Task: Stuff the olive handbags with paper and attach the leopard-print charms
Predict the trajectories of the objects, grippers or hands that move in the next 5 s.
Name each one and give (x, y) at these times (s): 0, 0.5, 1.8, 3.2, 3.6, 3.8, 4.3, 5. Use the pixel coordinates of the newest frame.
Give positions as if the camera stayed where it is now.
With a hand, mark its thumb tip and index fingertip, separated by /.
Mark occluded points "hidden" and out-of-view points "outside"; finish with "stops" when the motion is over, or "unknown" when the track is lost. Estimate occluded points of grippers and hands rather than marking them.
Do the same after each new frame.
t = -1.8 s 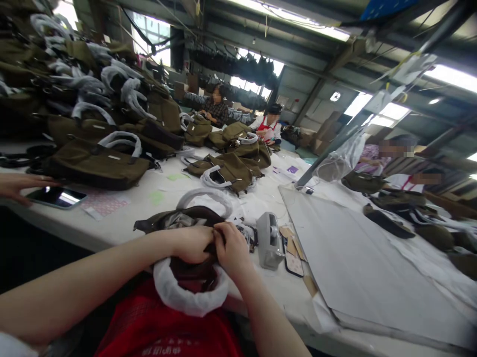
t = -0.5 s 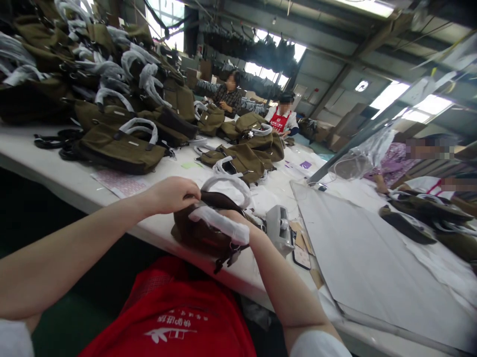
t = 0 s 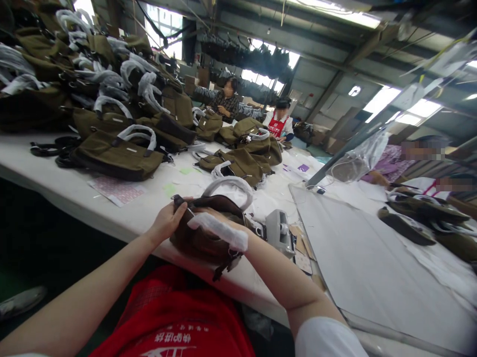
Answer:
small clear plastic sleeve: hidden hidden hidden hidden hidden (259, 271) (258, 278) (241, 285)
left hand: (186, 203)/(191, 202) (184, 196)/(189, 211) (249, 229)/(253, 227) unknown

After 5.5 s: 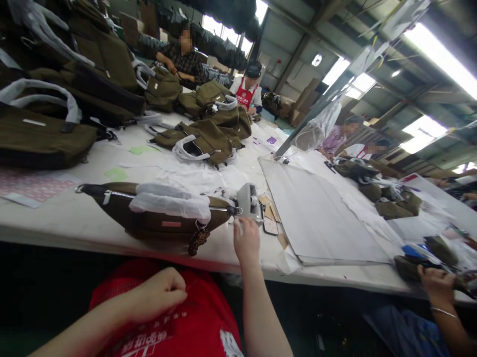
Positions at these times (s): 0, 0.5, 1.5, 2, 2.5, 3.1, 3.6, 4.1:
small clear plastic sleeve: (208, 260) (199, 258) (210, 238) (208, 237) hidden hidden hidden hidden
left hand: (184, 298)/(170, 305) (191, 251)/(182, 264) (200, 232)/(201, 227) (200, 233)/(201, 226) (201, 233)/(201, 226) (199, 233)/(201, 226) (191, 230)/(190, 226) (199, 229)/(200, 227)
right hand: (238, 224)/(239, 221) (210, 256)/(204, 260) (219, 234)/(214, 241) (215, 234)/(210, 240) (210, 236)/(203, 238) (209, 234)/(203, 241) stops

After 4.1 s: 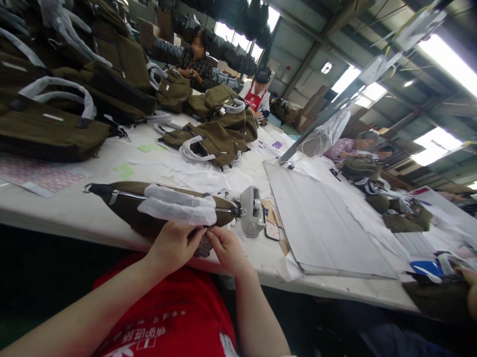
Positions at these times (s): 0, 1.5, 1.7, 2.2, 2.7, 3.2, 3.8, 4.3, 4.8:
leopard-print charm: (203, 246) (197, 235) (198, 236) (200, 233) (195, 237) (203, 230) (200, 237) (197, 237) (202, 238)
left hand: (201, 229)/(202, 227) (196, 237)/(203, 229) (198, 230)/(203, 232) (203, 224)/(203, 229) (190, 214)/(191, 225) (202, 220)/(205, 223) (197, 225)/(201, 222) (192, 226)/(197, 224) (206, 227)/(207, 226)
right hand: (209, 235)/(207, 244) (210, 239)/(204, 241) (207, 236)/(203, 238) (207, 232)/(201, 230) (214, 231)/(208, 229) (214, 224)/(207, 220) (213, 225)/(208, 229) (206, 228)/(209, 228) (214, 224)/(212, 233)

